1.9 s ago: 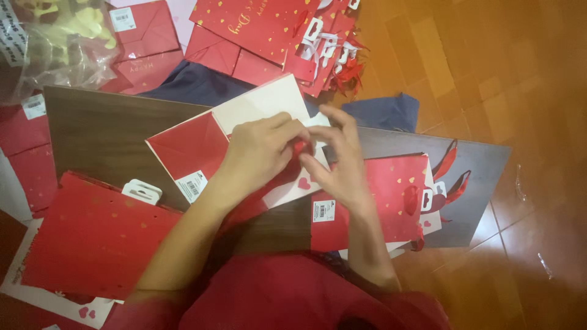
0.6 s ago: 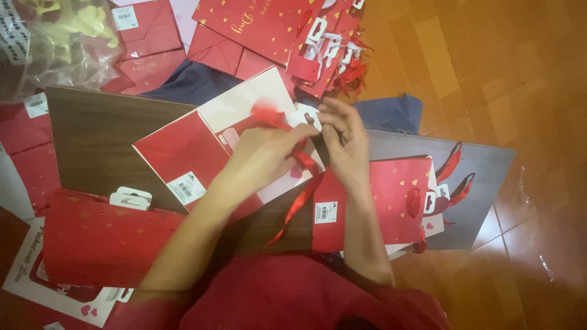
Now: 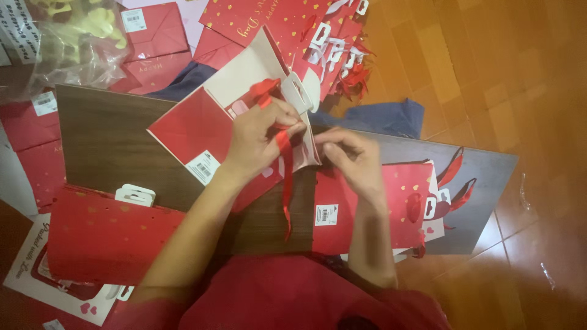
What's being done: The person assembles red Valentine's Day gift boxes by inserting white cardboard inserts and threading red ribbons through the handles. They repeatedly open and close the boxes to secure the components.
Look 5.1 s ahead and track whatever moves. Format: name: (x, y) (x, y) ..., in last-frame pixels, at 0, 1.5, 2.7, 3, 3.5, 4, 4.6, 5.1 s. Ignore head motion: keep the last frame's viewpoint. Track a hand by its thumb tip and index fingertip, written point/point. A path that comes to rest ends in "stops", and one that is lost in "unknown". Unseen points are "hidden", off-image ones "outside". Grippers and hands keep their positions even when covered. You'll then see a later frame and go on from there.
red and cream gift bag: (234, 124) (231, 123) (223, 116) stops
red satin ribbon: (286, 160) (291, 163) (286, 155) (290, 155) (284, 156) (269, 152) (270, 152) (266, 144)
left hand: (301, 128)/(292, 124) (290, 137)/(295, 127) (289, 134)/(292, 120) (292, 132)/(287, 126) (280, 134)/(281, 126) (273, 133)/(265, 130) (272, 134)/(270, 125) (284, 102)/(260, 58)
right hand: (326, 145)/(319, 138) (317, 132)/(306, 114) (308, 124)/(301, 114) (303, 120)/(301, 120) (299, 127)/(301, 126) (283, 149)/(306, 87) (307, 141)/(314, 130) (339, 142)/(315, 133)

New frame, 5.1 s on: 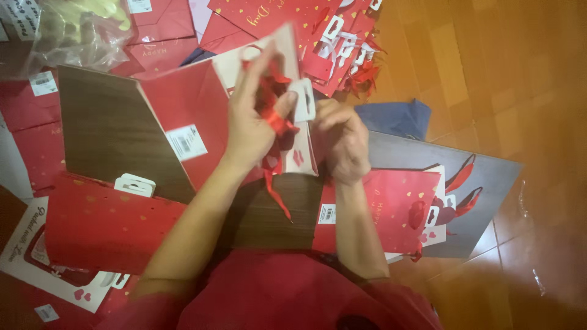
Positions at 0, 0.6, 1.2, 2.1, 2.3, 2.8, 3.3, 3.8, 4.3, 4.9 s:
red satin ribbon: (273, 138) (292, 134) (276, 139) (288, 135) (290, 134) (281, 135) (281, 133) (280, 134) stops
left hand: (293, 95)/(271, 48) (301, 108)/(307, 92) (292, 101)/(299, 84) (302, 109)/(304, 98) (300, 109)/(306, 100) (287, 98)/(294, 102) (288, 99)/(291, 100) (289, 96)/(286, 106) (285, 104)/(279, 105) (286, 93)/(283, 92)
right hand: (349, 139)/(323, 128) (322, 111)/(326, 94) (304, 119)/(315, 88) (321, 112)/(325, 109) (318, 106)/(323, 99) (305, 115)/(314, 98) (305, 118)/(309, 108) (314, 114)/(316, 104) (314, 108)/(316, 105) (335, 103)/(317, 97)

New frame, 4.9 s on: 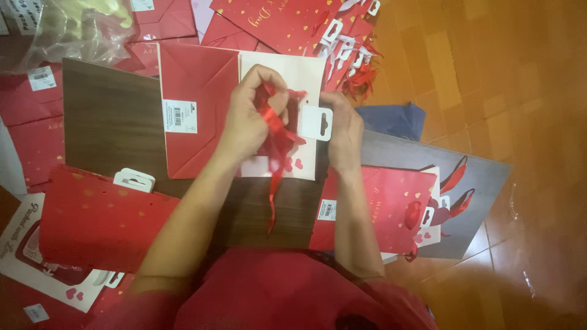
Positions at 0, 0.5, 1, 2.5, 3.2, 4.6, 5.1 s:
red and cream gift bag: (238, 113) (241, 113) (256, 86) (254, 87) (260, 87) stops
red satin ribbon: (277, 133) (249, 132) (284, 168) (292, 178) stops
red satin ribbon: hidden hidden hidden (317, 130) (341, 156) hidden hidden
red gift tag with heart: (274, 154) (243, 153) (264, 190) stops
left hand: (287, 92)/(284, 91) (232, 99)/(247, 83) (312, 132)/(303, 123) (286, 110)/(288, 78) (302, 139)/(298, 122) (300, 143)/(286, 138) (296, 146)/(283, 140)
right hand: (335, 103)/(318, 97) (316, 109)/(315, 100) (345, 101)/(334, 94) (340, 147)/(332, 148) (344, 120)/(344, 99) (320, 142)/(320, 123) (317, 145)/(315, 132)

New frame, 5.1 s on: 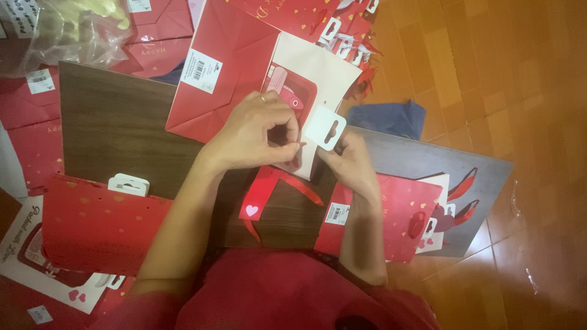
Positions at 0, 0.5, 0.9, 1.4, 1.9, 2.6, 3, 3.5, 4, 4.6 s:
red and cream gift bag: (261, 89) (261, 88) (260, 89) (244, 88) (245, 104) (255, 97) (266, 94) (269, 92) (276, 96) (263, 86)
red satin ribbon: hidden hidden hidden hidden hidden (350, 131) (342, 130) (330, 141) (345, 134) (266, 116)
left hand: (293, 147)/(281, 142) (301, 144)/(290, 140) (300, 143)/(299, 141) (292, 151)/(292, 147) (316, 170)/(316, 113) (273, 111)/(295, 100) (280, 118)/(305, 105) (289, 121)/(311, 105) (282, 117)/(306, 98) (269, 105)/(282, 84)
right hand: (315, 145)/(313, 132) (320, 143)/(312, 138) (320, 147)/(314, 140) (315, 147)/(310, 150) (319, 143)/(313, 148) (380, 120)/(369, 104) (333, 134)/(325, 122) (311, 135)/(315, 127) (363, 123)/(368, 122) (352, 128)/(333, 121)

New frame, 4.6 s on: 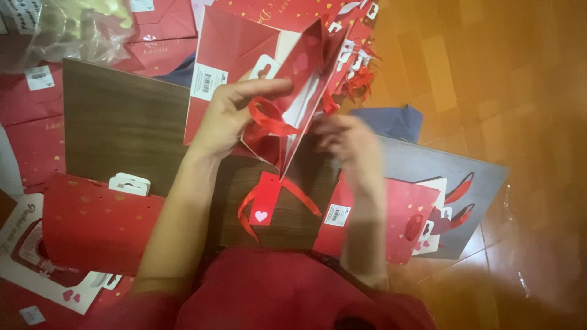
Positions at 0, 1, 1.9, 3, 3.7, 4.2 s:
red and cream gift bag: (266, 87) (267, 89) (259, 102) stops
red satin ribbon: (268, 117) (350, 143) (343, 114) (343, 118) stops
left hand: (272, 106)/(284, 86) (275, 113)/(294, 96) (300, 138)/(301, 127) (307, 134)/(300, 131) (308, 133)/(302, 127) (301, 131)/(295, 121)
right hand: (352, 132)/(333, 124) (386, 124)/(390, 116) (314, 134)/(316, 127) (317, 130)/(316, 120) (317, 131)/(317, 120) (310, 131)/(311, 120)

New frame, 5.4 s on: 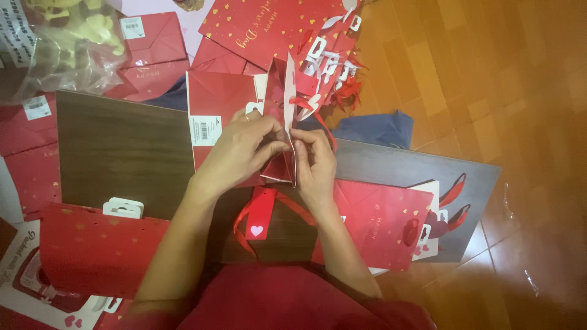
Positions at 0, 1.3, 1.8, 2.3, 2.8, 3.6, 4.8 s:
red and cream gift bag: (244, 124) (246, 124) (247, 126) (249, 128) (254, 128) stops
red satin ribbon: (327, 131) (330, 135) (303, 189) (311, 211) stops
left hand: (286, 147)/(277, 139) (283, 123)/(277, 106) (289, 132)/(295, 102) (290, 125)/(298, 102) (301, 115)/(298, 105) (292, 117)/(299, 109) (293, 115)/(300, 106)
right hand: (298, 142)/(295, 134) (296, 151)/(294, 145) (322, 144)/(314, 142) (302, 125)/(307, 109) (307, 126)/(310, 109) (309, 126)/(313, 109) (304, 180)/(328, 129)

